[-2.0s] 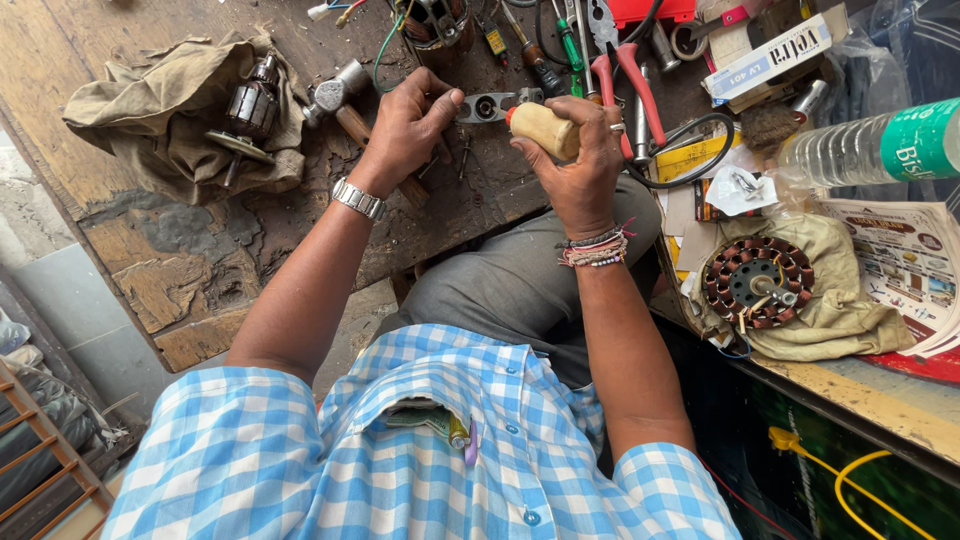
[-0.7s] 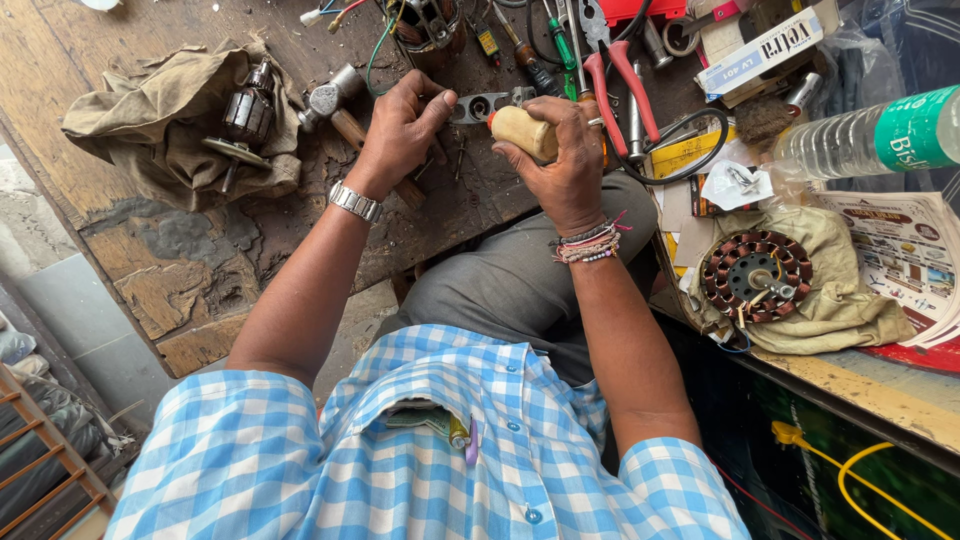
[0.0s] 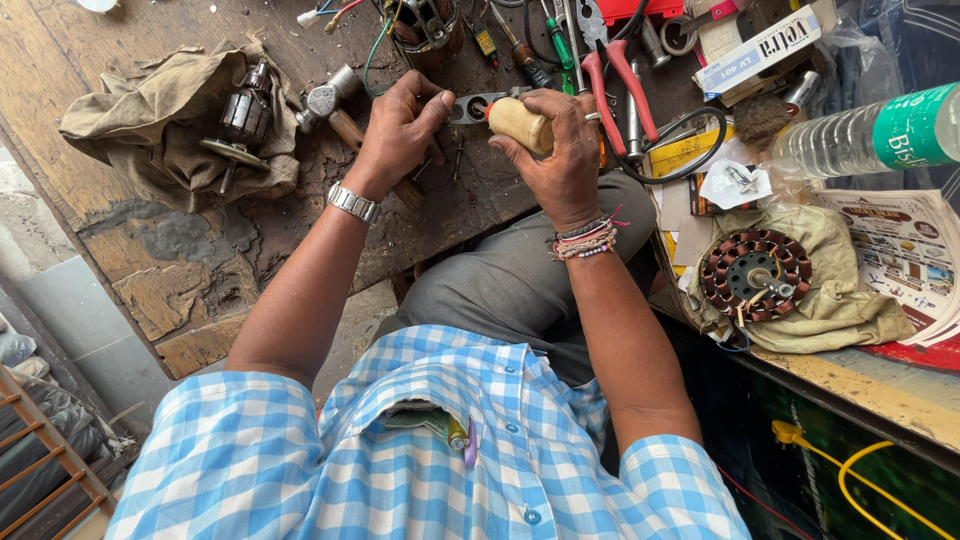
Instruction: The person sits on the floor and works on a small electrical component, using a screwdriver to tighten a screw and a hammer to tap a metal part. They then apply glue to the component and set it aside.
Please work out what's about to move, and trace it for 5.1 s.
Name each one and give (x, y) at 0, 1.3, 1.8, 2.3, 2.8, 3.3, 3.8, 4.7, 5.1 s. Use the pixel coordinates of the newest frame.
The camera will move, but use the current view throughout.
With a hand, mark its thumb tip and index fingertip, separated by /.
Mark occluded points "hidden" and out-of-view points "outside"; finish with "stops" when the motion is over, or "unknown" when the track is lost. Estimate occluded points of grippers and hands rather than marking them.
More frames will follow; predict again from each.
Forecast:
yellowish squeeze bottle with red cap: (519, 125) (624, 77) (702, 95) (688, 75) (679, 83) stops
silver metal bearing bracket: (477, 106) (481, 107) (485, 108) (482, 109) (485, 107) (486, 123) stops
right hand: (489, 143)/(529, 101) (630, 100)/(651, 98) (691, 102)/(747, 107) (674, 89)/(733, 64) (537, 126)/(559, 80) (517, 135)/(525, 94) (516, 135)/(526, 96) (528, 135)/(531, 102) (530, 134)/(539, 103)

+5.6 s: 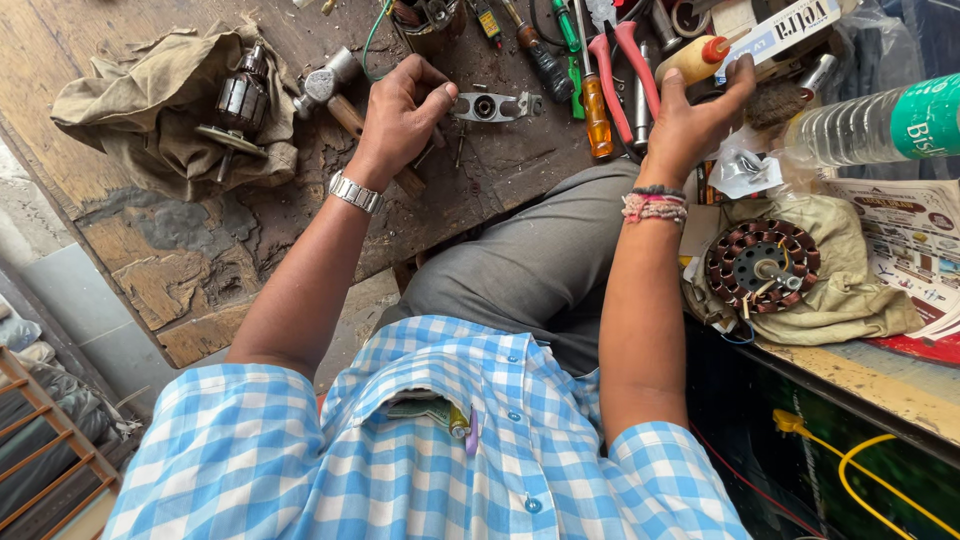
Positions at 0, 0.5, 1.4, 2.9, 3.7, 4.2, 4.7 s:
yellowish squeeze bottle with red cap: (691, 62) (697, 52) (546, 100) (535, 107) stops
right hand: (676, 73)/(749, 55) (671, 52)/(725, 35) (515, 118)/(565, 66) (507, 134)/(549, 76) (512, 126)/(556, 73) stops

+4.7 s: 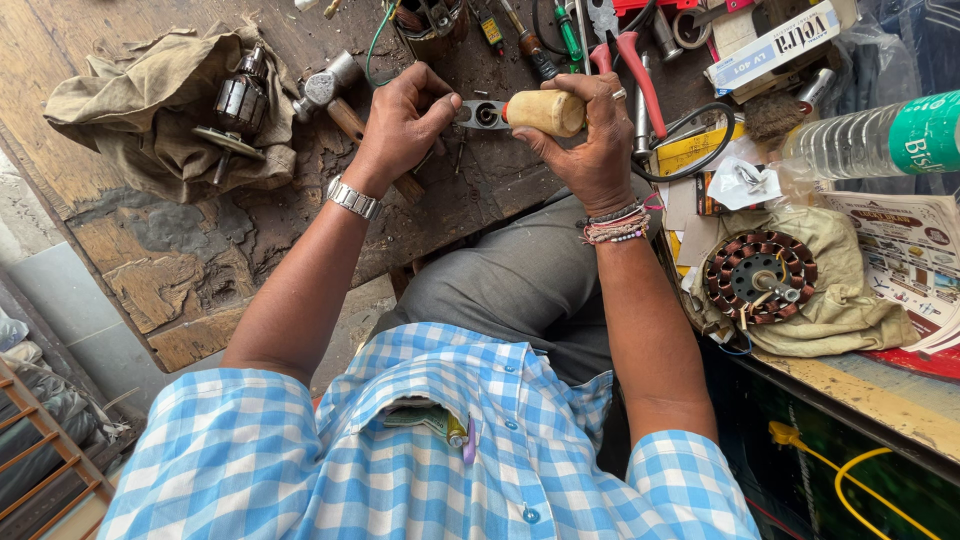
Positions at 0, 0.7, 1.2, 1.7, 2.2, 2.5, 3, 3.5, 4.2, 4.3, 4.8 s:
yellowish squeeze bottle with red cap: (543, 112) (543, 111) (536, 116) (537, 118) (684, 61) (735, 67) (711, 75) (700, 75) stops
silver metal bearing bracket: (485, 114) (484, 114) (482, 114) (481, 114) (489, 114) (503, 113) (520, 113) (513, 112) (621, 34) (611, 22) (611, 22)
left hand: (456, 98)/(445, 98) (457, 99)/(446, 99) (457, 97)/(446, 98) (457, 98)/(446, 99) (456, 98)/(445, 99) (457, 97)/(446, 97) (461, 97)/(449, 100) (459, 110)/(449, 105) (452, 104)/(450, 93) (458, 103)/(453, 98) (459, 119)/(439, 125)
right hand: (513, 134)/(562, 82) (512, 133)/(562, 80) (506, 142)/(551, 87) (510, 144)/(555, 90) (697, 83)/(702, 94) (716, 84)/(766, 89) (684, 84)/(755, 65) (516, 131)/(537, 94) (611, 81)/(617, 66) (595, 84)/(600, 70) (553, 93)/(551, 72)

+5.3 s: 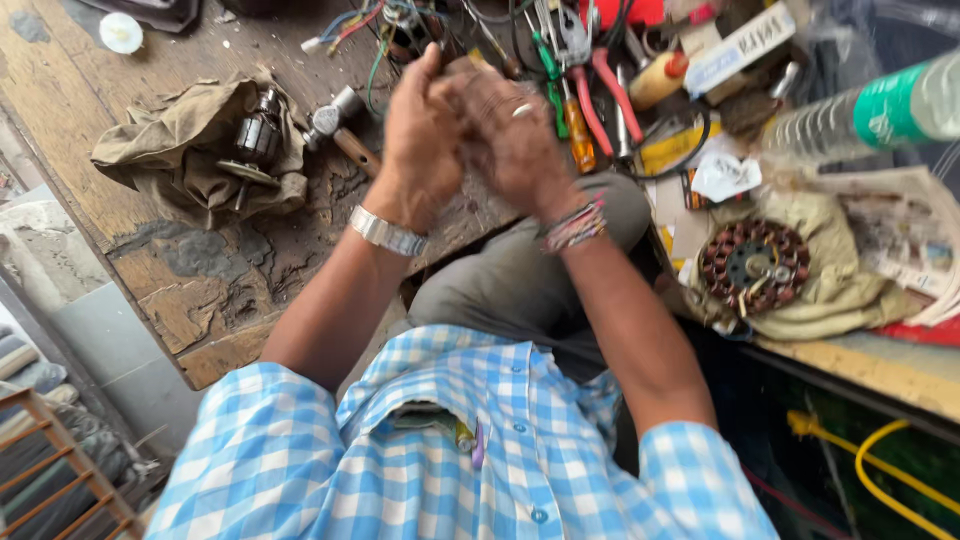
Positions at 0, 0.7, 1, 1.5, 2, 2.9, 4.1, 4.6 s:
left hand: (430, 55)/(473, 86) (443, 68)/(504, 90) (401, 45)/(416, 17) (366, 47)/(394, 34) (432, 68)/(457, 75) (444, 119)/(435, 106) (410, 167)/(411, 152) (417, 170)/(409, 153)
right hand: (463, 135)/(456, 71) (457, 165)/(455, 111) (490, 111)/(497, 67) (490, 120)/(474, 76) (480, 130)/(462, 91) (506, 122)/(511, 97) (464, 146)/(459, 135) (456, 163)/(451, 164)

